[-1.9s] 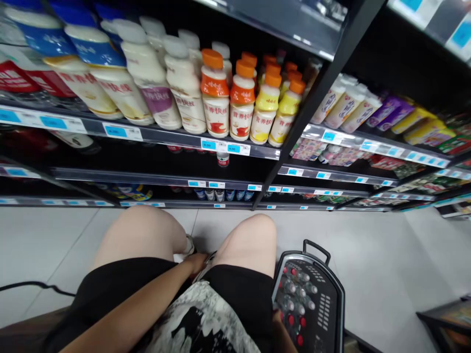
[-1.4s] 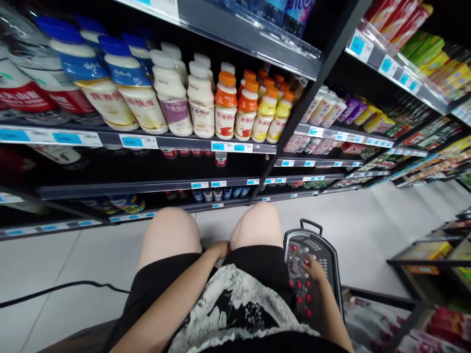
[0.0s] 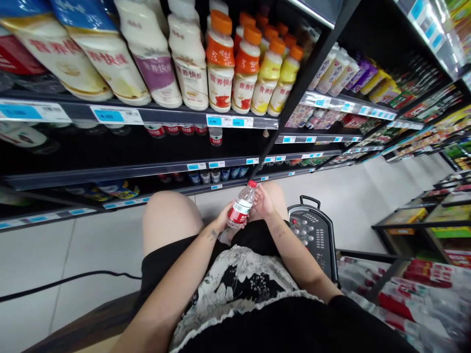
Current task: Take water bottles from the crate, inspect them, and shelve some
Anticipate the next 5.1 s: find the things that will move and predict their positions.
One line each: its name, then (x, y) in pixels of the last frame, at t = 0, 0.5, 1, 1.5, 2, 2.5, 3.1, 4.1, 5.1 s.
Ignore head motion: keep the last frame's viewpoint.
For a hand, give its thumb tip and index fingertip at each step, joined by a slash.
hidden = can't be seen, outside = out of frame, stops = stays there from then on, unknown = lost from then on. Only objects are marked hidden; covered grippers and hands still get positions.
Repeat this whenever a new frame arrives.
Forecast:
left hand: (236, 198)/(248, 216) (231, 199)/(246, 207) (233, 202)/(246, 211) (234, 204)/(245, 210) stops
right hand: (259, 183)/(254, 193) (247, 195)/(240, 195) (239, 205)/(243, 195) (236, 216)/(238, 195) (234, 218)/(235, 201) stops

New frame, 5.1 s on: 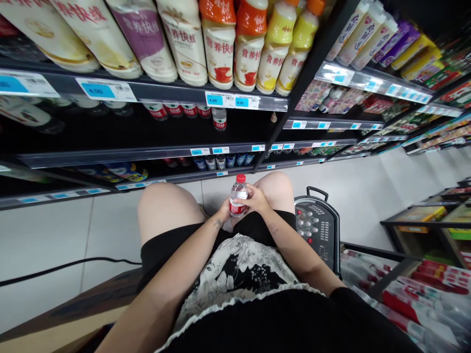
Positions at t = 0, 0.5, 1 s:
small water bottle with red cap and red label: (238, 197) (244, 196) (250, 197)
right hand: (234, 203)/(237, 190) (248, 185)/(246, 183) (252, 185)/(259, 190)

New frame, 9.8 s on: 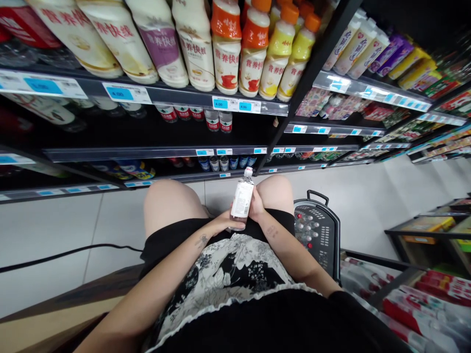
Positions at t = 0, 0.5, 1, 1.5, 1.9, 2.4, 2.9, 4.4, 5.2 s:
right hand: (254, 187)/(236, 191) (253, 186)/(236, 191) (257, 186)/(238, 192) (257, 186)/(239, 192) (254, 187)/(235, 192) (254, 187)/(236, 191) (244, 187)/(228, 191) (250, 187)/(233, 192) (253, 187)/(235, 192)

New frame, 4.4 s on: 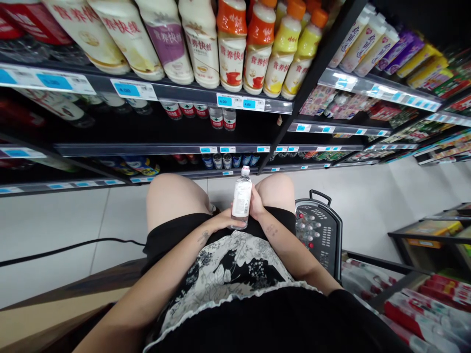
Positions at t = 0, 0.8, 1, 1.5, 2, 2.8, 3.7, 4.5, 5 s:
clear bottle with pale cap and white illustrated label: (242, 198) (245, 198) (245, 198) (246, 198) (246, 197) (246, 192) (257, 197) (252, 201) (247, 203)
left hand: (246, 225)/(247, 213) (249, 224)/(250, 212) (249, 224)/(250, 211) (250, 224)/(251, 212) (249, 224)/(250, 212) (249, 215)/(247, 206) (249, 223)/(251, 220) (247, 235)/(253, 222) (247, 237)/(254, 220)
right hand: (252, 185)/(235, 189) (256, 185)/(237, 190) (256, 185)/(237, 190) (256, 185)/(238, 190) (256, 185)/(238, 190) (258, 185)/(241, 188) (272, 185)/(249, 192) (258, 185)/(243, 196) (254, 182)/(240, 193)

